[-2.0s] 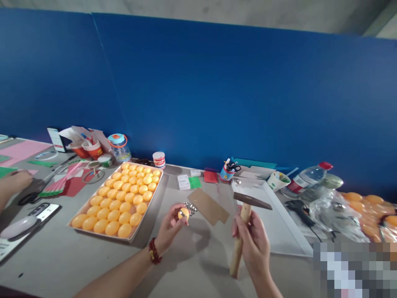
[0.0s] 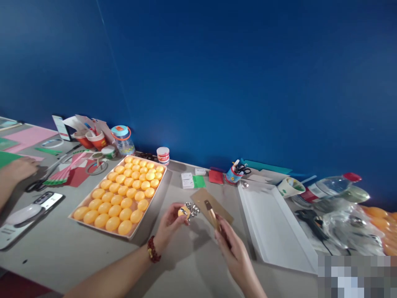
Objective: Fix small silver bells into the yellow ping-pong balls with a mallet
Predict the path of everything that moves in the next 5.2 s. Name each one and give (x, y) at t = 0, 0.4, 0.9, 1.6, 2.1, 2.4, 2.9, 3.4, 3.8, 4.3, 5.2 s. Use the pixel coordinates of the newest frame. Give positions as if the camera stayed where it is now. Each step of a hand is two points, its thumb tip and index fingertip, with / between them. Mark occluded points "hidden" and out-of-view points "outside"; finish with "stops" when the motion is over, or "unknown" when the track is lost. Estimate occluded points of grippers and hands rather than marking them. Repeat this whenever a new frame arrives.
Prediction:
wooden-handled hammer: hidden (227, 226) (232, 240) stops
yellow ping-pong ball with silver studs: (184, 213) (185, 215) (193, 223) (195, 233) (195, 234) (196, 237) (196, 239) (200, 229) (197, 227) (197, 228) (196, 231)
left hand: (219, 216)/(219, 210) (220, 218)/(222, 214) (227, 236)/(230, 221) (230, 251)/(234, 231) (233, 253)/(235, 231) (227, 244)/(238, 234) (227, 246)/(239, 242) (229, 244)/(234, 225) (228, 242)/(233, 224) (230, 244)/(233, 224) (231, 247)/(234, 229)

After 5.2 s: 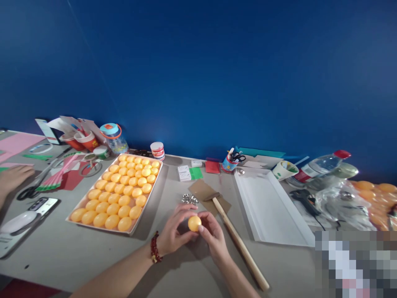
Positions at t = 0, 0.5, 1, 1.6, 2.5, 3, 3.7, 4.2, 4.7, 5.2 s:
yellow ping-pong ball with silver studs: (195, 223) (193, 222) (194, 223) (195, 223) (186, 208) (184, 208) (192, 225) (191, 222) (195, 227) (196, 230)
left hand: (230, 235)/(232, 217) (230, 233)/(232, 216) (229, 233)/(232, 217) (229, 235)/(233, 217) (221, 215)/(224, 202) (221, 213)/(223, 204) (235, 241)/(229, 220) (227, 232)/(230, 220) (233, 239)/(234, 223) (236, 245)/(236, 226)
right hand: (234, 227)/(233, 220) (234, 226)/(231, 217) (235, 225)/(228, 220) (235, 220)/(226, 226) (238, 214)/(226, 225) (237, 215)/(226, 225) (231, 224)/(227, 224) (234, 223)/(224, 227) unknown

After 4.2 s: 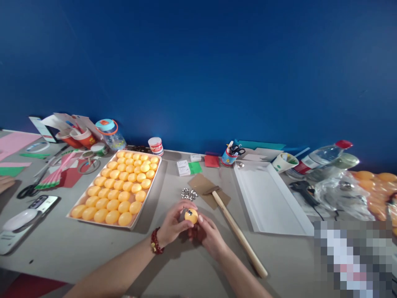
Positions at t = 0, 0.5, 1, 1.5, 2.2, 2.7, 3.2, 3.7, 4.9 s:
yellow ping-pong ball with silver studs: (191, 216) (195, 221) (195, 223) (198, 226) (197, 225) (195, 221) (197, 223) (197, 223) (193, 219)
left hand: (227, 225)/(229, 213) (233, 232)/(234, 216) (236, 237)/(236, 218) (236, 238)/(241, 224) (233, 235)/(237, 220) (227, 225)/(233, 216) (227, 228)/(233, 218) (227, 230)/(231, 218) (227, 223)/(234, 212)

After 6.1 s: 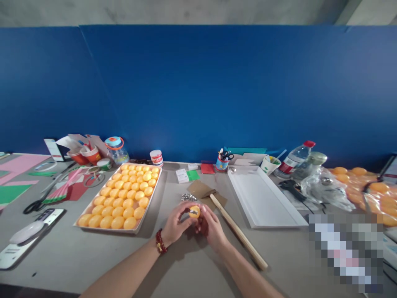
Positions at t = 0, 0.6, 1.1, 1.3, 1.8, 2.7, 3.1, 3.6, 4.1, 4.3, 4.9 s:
left hand: (230, 220)/(232, 208) (232, 219)/(233, 206) (228, 227)/(231, 202) (225, 225)/(230, 202) (225, 220)/(227, 206) (226, 221)/(225, 209) stops
right hand: (237, 209)/(232, 212) (238, 211)/(235, 213) (237, 221)/(230, 213) (231, 224)/(230, 211) stops

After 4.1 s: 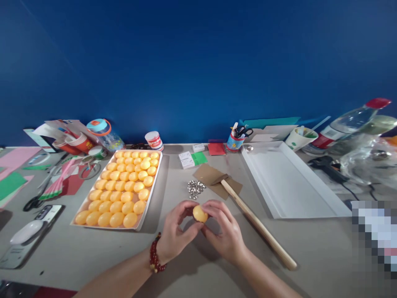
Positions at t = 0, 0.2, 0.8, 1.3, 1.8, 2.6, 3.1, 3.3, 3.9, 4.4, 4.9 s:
yellow ping-pong ball with silver studs: (200, 214) (201, 214) (203, 216) (202, 216) (201, 219) (201, 220) (200, 210) (199, 211) (199, 212) (186, 204) (183, 206)
left hand: (234, 224)/(233, 208) (233, 223)/(233, 208) (233, 226)/(235, 209) (230, 222)/(230, 211) (228, 220)/(227, 213) (228, 216)/(228, 214) (232, 218)/(231, 204) (232, 216)/(231, 206) (229, 219)/(228, 202) (225, 210)/(223, 196) (224, 209)/(222, 197)
right hand: (240, 223)/(236, 211) (241, 223)/(237, 211) (241, 229)/(239, 212) (244, 229)/(238, 212) (245, 228)/(236, 211) (246, 226)/(236, 211) (239, 219)/(238, 206) (238, 221)/(238, 207) (238, 221)/(242, 196) (242, 206)/(241, 197) (237, 194)/(234, 197)

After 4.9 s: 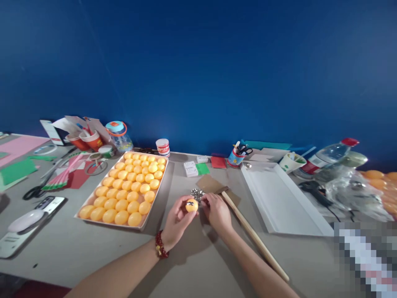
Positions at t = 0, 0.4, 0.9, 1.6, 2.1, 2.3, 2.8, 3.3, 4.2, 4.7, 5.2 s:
yellow ping-pong ball with silver studs: (192, 205) (193, 208) (197, 209) (199, 205) (201, 205) (202, 204) (202, 205) (202, 205) (205, 202) stops
small silver bell stud: hidden (206, 198) (206, 204) (208, 206) (208, 206) (207, 206) (207, 208) (208, 206) (210, 203) stops
right hand: (239, 202)/(236, 204) (242, 198)/(241, 201) (242, 203)/(240, 208) (242, 207)/(242, 210) (241, 210)/(242, 212) stops

